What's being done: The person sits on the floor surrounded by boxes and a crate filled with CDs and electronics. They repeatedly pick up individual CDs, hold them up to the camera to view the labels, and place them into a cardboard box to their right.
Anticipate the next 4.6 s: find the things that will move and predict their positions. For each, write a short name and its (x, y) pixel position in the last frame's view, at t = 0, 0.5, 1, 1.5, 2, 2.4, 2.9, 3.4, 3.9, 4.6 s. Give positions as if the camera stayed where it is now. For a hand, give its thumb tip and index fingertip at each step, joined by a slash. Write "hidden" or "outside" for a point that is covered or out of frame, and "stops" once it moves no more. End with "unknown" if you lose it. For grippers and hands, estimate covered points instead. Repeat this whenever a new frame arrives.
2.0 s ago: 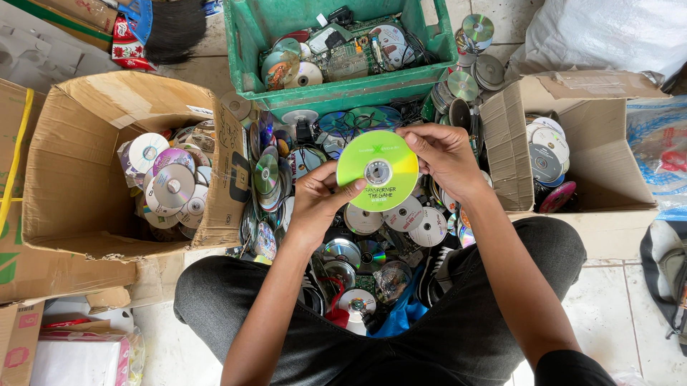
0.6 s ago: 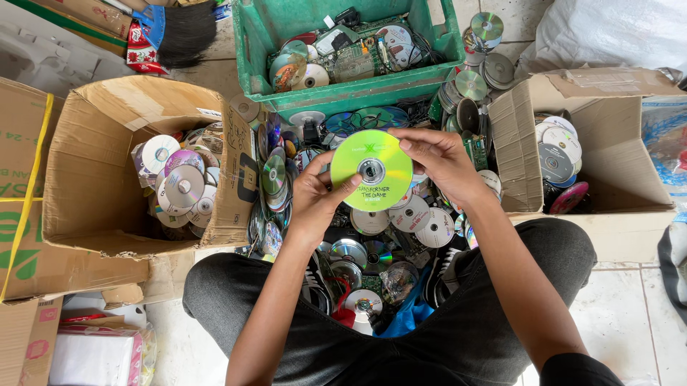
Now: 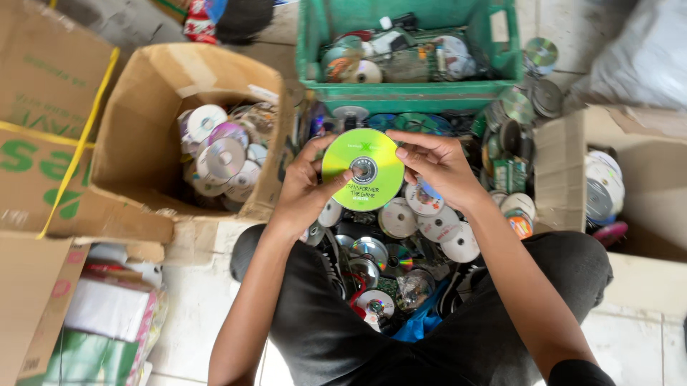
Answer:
lime green CD with handwritten label: (363, 169) (218, 168) (225, 161) (219, 158) stops
left hand: (353, 172)/(341, 136) (205, 188)/(186, 168) (224, 170)/(218, 164) (223, 159)/(226, 156) (393, 198)/(399, 192) (429, 211)/(433, 209) (443, 194)/(447, 189) (443, 188)/(443, 166) (447, 195)/(450, 162) (459, 195)/(460, 139)
right hand: (401, 154)/(393, 134) (246, 162)/(241, 147) (231, 166)/(229, 147) (239, 152)/(233, 153) (410, 196)/(411, 201) (468, 201)/(460, 203) (477, 186)/(468, 184) (464, 183)/(462, 173) (446, 181)/(459, 171) (476, 157)/(473, 150)

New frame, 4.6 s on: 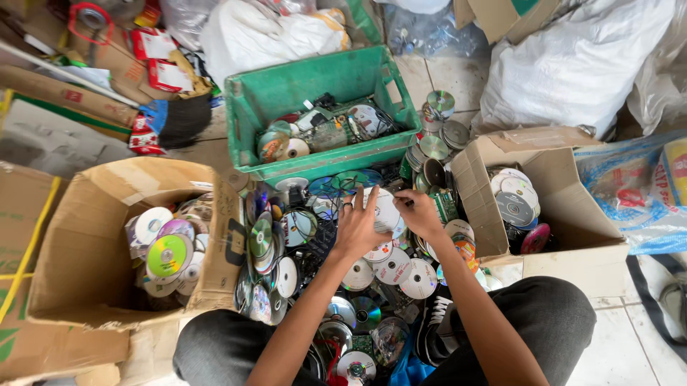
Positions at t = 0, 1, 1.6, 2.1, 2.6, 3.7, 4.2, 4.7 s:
white IPC Board CD: (376, 210) (359, 251) (362, 253) (362, 247) (351, 247) (352, 244) (351, 239) (348, 234)
left hand: (390, 236)/(376, 187) (352, 310)/(315, 236) (347, 303)/(305, 236) (339, 295)/(313, 243) (313, 251)/(331, 274) (309, 245)/(330, 282) (307, 242)/(330, 269) (318, 248)/(316, 227)
right hand: (396, 199)/(394, 193) (393, 237)/(388, 222) (400, 244)/(399, 226) (400, 239)/(397, 224) (390, 229)/(382, 240) (388, 221)/(383, 230) (387, 220)/(380, 224) (381, 225)/(376, 213)

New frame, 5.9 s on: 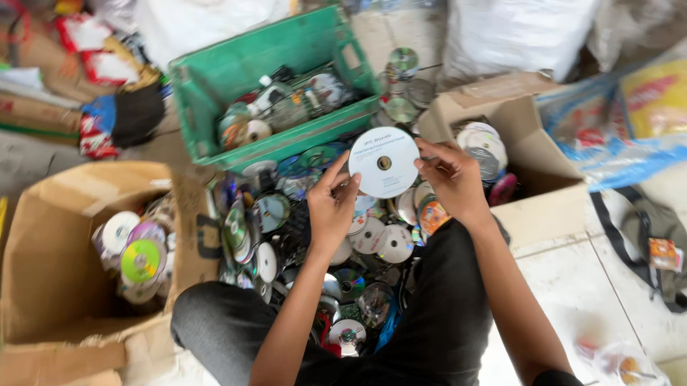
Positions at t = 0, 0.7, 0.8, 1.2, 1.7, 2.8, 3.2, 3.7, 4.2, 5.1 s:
white IPC Board CD: (384, 163) (492, 162) (484, 170) stops
purple rose-patterned CD: (236, 223) (236, 223) (236, 223) (236, 223) (236, 223) (236, 223) (236, 223) (238, 228) (252, 221) (281, 204)
left hand: (352, 176)/(346, 155) (484, 165)/(476, 157) (475, 171)/(469, 169) (484, 166)/(479, 158) (410, 179)/(412, 171) (280, 242)/(285, 230) (290, 255)/(290, 251) (286, 261)/(285, 257) (282, 264)/(286, 267) (301, 256)/(297, 256)
right hand: (419, 163)/(420, 140) (521, 165)/(521, 155) (510, 172)/(510, 162) (505, 169)/(504, 159) (457, 161)/(442, 150) (320, 231)/(315, 229) (277, 226)/(272, 226) (244, 221)/(245, 209) (263, 210)/(262, 204) (295, 201)/(300, 199)

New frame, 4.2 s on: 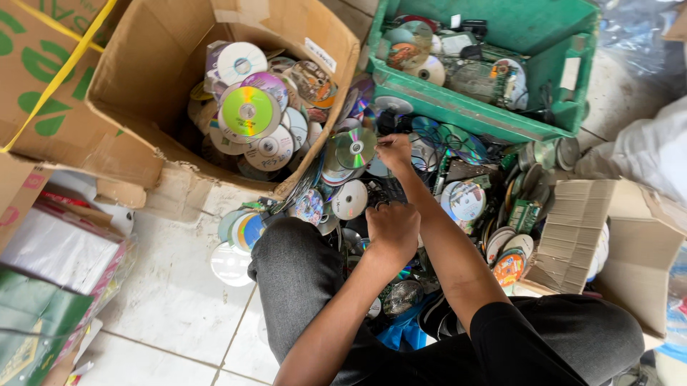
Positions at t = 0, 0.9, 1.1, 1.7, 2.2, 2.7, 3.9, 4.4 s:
purple rose-patterned CD: (355, 148) (400, 156) (452, 151) (587, 245) (591, 252) (583, 243) (568, 241) (571, 241)
left hand: (398, 224)/(402, 231) (426, 233)/(419, 229) (450, 225)/(435, 216) (530, 236)/(535, 203) (522, 261)/(523, 220) (520, 263)/(518, 218) (517, 270)/(524, 210) (514, 266)/(526, 211)
right hand: (377, 147)/(378, 141) (420, 165)/(420, 165) (478, 167)/(475, 164) (610, 293)/(608, 293) (636, 292)/(637, 292) (622, 270)/(648, 259) (590, 260)/(602, 243) (591, 259)/(604, 243)

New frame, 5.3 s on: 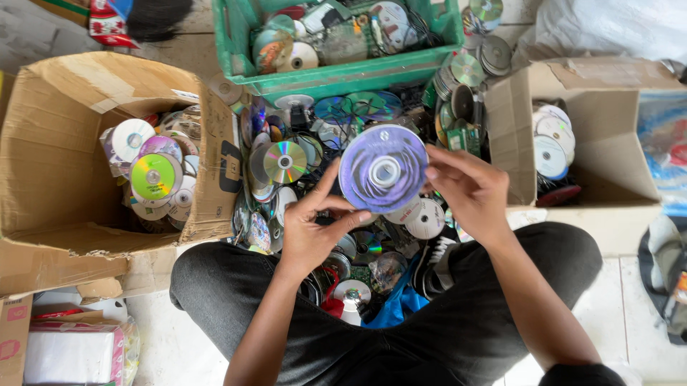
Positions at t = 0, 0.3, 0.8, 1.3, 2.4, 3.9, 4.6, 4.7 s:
purple rose-patterned CD: (383, 169) (445, 149) (580, 154) (531, 168) (553, 156) stops
white and green Holiday Inn CD: (284, 162) (284, 162) (284, 162) (284, 162) (284, 162) (295, 147) (368, 168) (383, 176)
left hand: (369, 217)/(340, 160) (407, 207)/(393, 154) (479, 225)/(482, 210) (531, 207)/(543, 198) (335, 191)/(342, 180) (317, 169)/(292, 131) (368, 240)/(363, 107) (382, 249)/(373, 113)
right hand: (430, 172)/(429, 149) (495, 154)/(501, 125) (615, 166)/(620, 153) (557, 181)/(560, 172) (380, 157)/(375, 161) (317, 166)/(309, 167) (409, 172)/(407, 140) (426, 180)/(425, 147)

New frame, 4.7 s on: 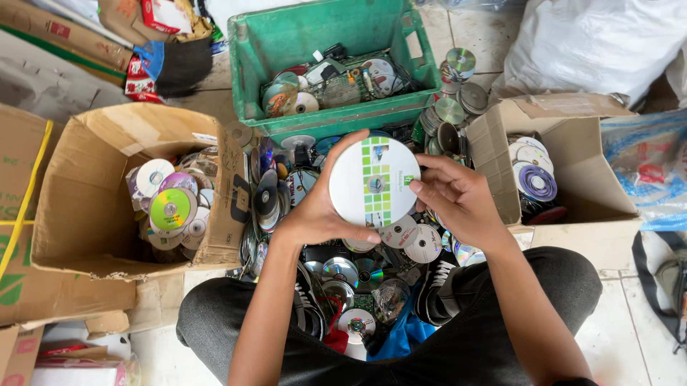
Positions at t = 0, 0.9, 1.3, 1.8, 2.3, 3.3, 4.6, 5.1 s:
white and green Holiday Inn CD: (375, 182) (411, 230) (398, 227) (369, 207) (364, 213) (365, 217) (425, 197) (579, 178)
left hand: (378, 247)/(364, 133) (392, 291)/(386, 182) (387, 279)/(382, 184) (377, 260)/(337, 174) (377, 264)/(330, 182) (374, 271)/(331, 184) (415, 253)/(393, 162) (464, 240)/(471, 220)
right hand: (412, 188)/(409, 162) (423, 188)/(418, 187) (407, 182)/(403, 184) (405, 228)/(395, 160) (400, 270)/(391, 174) (399, 249)/(395, 171) (453, 192)/(449, 162) (597, 183)/(600, 169)

